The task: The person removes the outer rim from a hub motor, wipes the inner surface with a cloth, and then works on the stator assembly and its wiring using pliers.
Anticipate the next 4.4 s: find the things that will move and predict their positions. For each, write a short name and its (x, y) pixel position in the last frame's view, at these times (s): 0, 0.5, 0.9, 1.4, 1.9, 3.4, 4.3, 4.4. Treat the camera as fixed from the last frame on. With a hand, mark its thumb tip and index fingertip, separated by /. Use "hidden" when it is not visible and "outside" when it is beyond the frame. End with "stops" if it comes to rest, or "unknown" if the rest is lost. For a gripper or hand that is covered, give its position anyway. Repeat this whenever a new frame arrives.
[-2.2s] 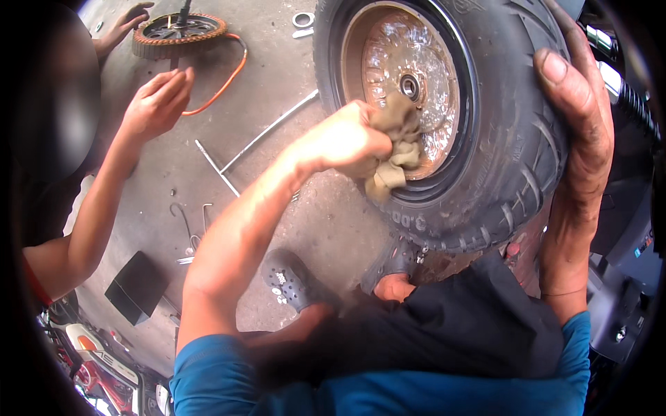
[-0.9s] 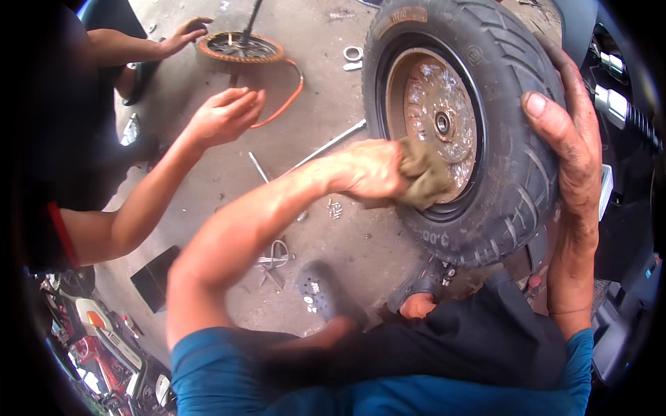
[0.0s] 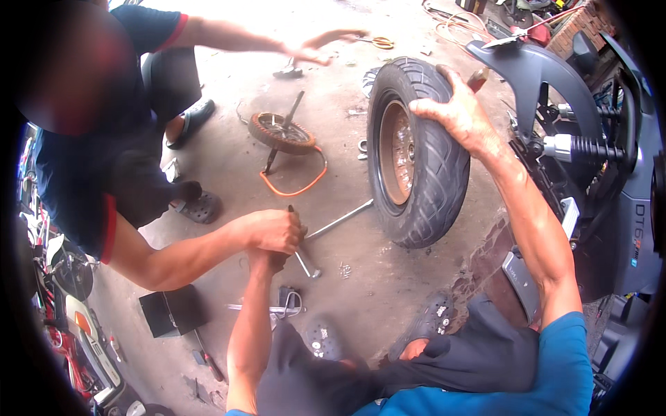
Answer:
black tire with rusty hub rim: (418, 152) (413, 139) (414, 139) (413, 120) hidden (234, 43) stops
olive-brown cloth: (291, 231) (227, 63) stops
left hand: (274, 220)/(288, 218) (307, 228)/(311, 222) (307, 251)/(307, 246) (325, 247)/(324, 242) (317, 263)/(317, 257) (317, 269)/(317, 265) stops
right hand: (412, 107)/(442, 69) (396, 87)/(415, 58) (418, 108)/(447, 68) (410, 101)/(429, 47) (429, 95)/(451, 70) unknown

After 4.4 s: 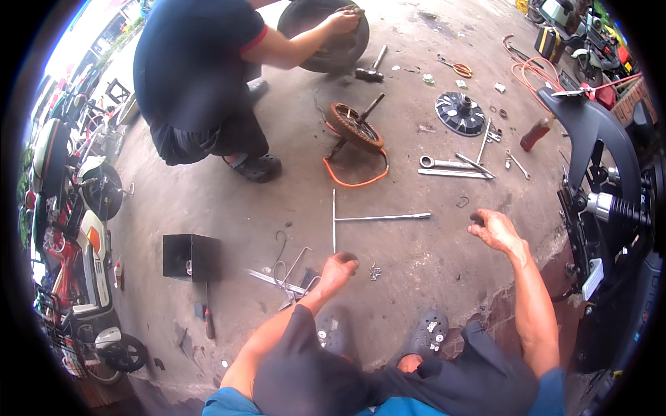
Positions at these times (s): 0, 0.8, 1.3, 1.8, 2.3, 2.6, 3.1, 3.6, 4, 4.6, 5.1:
left hand: (356, 262)/(355, 260) (365, 282)/(364, 283) (348, 296)/(350, 302) (346, 296)/(348, 301) (348, 297)/(349, 301) (349, 297)/(350, 300) (350, 296)/(351, 300) (342, 292)/(343, 296) (326, 288)/(328, 290) (343, 295)/(344, 300) (346, 296)/(347, 300)
right hand: (473, 229)/(475, 216) (473, 239)/(475, 229) (470, 239)/(473, 231) (453, 231)/(454, 223) unknown

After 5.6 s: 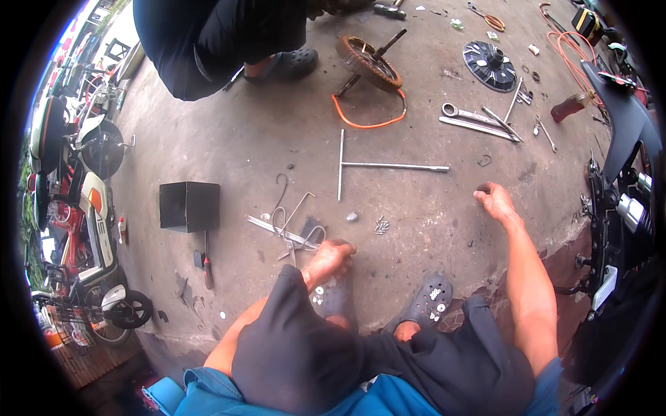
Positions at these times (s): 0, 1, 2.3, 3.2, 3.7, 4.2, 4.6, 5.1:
rusty stator with axle and orange cable: (368, 63) (368, 63) (366, 64) (401, 68) (419, 77) (422, 71) stops
round black motor cover: (489, 66) (489, 66) (489, 66) (489, 66) (489, 66) (487, 61) (487, 63) (521, 66)
left hand: (352, 249)/(353, 253) (355, 248)/(355, 253) (331, 115)/(326, 119) (353, 97)/(356, 100) (366, 85)/(358, 88) (378, 155)/(377, 157) (374, 169)/(370, 164) (373, 175)/(369, 160)
right hand: (478, 194)/(481, 190) (473, 195)/(478, 191) (396, 54)/(388, 45) (420, 72)/(420, 67) (436, 101)/(430, 77) (489, 61)/(507, 52) (493, 61)/(501, 65) (546, 79)/(519, 62)

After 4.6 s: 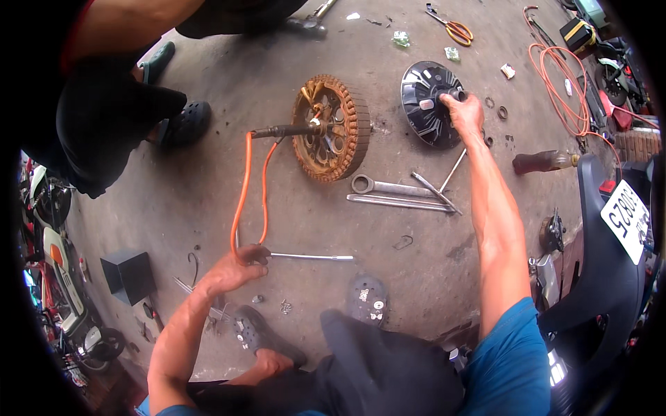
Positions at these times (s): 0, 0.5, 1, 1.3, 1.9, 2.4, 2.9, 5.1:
round black motor cover: (434, 103) (458, 183) (449, 239) (431, 228) (288, 244) (273, 263) (272, 260) (284, 267)
left hand: (265, 272)/(266, 255) (267, 271)/(266, 248) (245, 251)/(247, 227) (213, 221)/(220, 199) (248, 241)/(275, 223) (271, 260)/(286, 239) (269, 259)/(287, 236) (272, 258)/(291, 240)
right hand: (445, 98)/(457, 98) (508, 196)/(471, 158) (485, 255)/(447, 209) (469, 252)/(444, 192) (294, 281)/(327, 229) (273, 302)/(280, 264) (283, 293)/(304, 234) (289, 310)/(301, 271)

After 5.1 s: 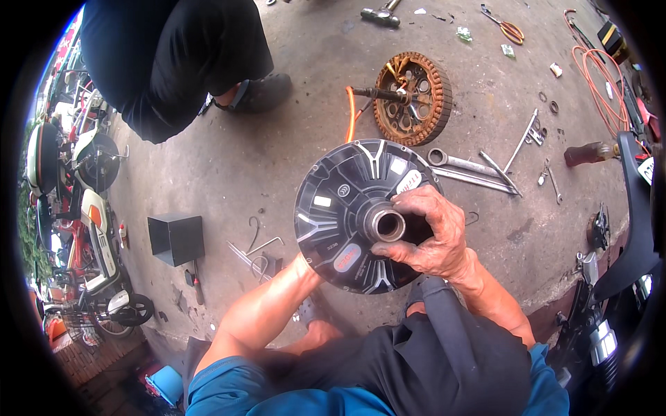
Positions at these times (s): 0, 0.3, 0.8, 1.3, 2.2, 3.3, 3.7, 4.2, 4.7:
round black motor cover: (369, 216) (361, 205) (415, 214) (315, 197) (248, 231) (263, 238) (276, 225) (294, 224) (292, 222)
left hand: (358, 208)/(376, 195) (342, 200)/(358, 190) (385, 201)/(392, 199) (312, 265)/(316, 190) (244, 247)/(233, 231) (241, 253)/(247, 227) (251, 244)/(251, 215) (269, 236)/(273, 213) (270, 230)/(286, 213)
right hand: (378, 251)/(401, 204) (447, 199)/(441, 175) (485, 216)/(447, 193) (396, 189)/(361, 179) (306, 158)/(323, 164) (309, 138)/(331, 127) (302, 181)/(315, 164) (351, 144)/(358, 102) (399, 105)/(401, 112)

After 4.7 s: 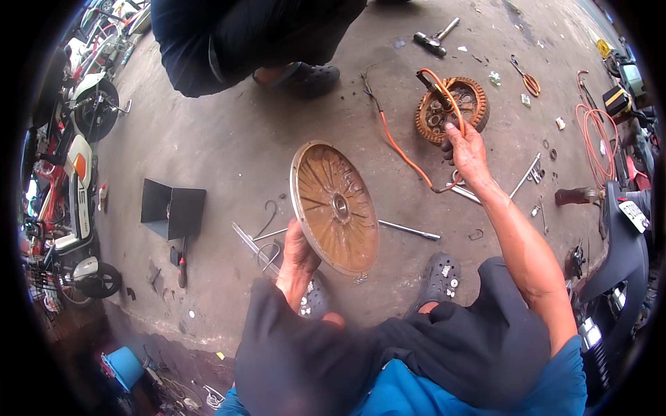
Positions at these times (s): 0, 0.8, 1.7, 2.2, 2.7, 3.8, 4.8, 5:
round black motor cover: (334, 209) (296, 193) stops
left hand: (307, 214)/(320, 200) (297, 194)/(286, 181) (323, 246)/(317, 240) (334, 272)/(330, 268) stops
right hand: (447, 125)/(445, 131) (447, 130)/(444, 134) (445, 130)/(444, 136) (423, 138)/(422, 145) (399, 148)/(402, 154) (397, 146)/(398, 151) (408, 144)/(409, 151) (408, 144)/(409, 150)

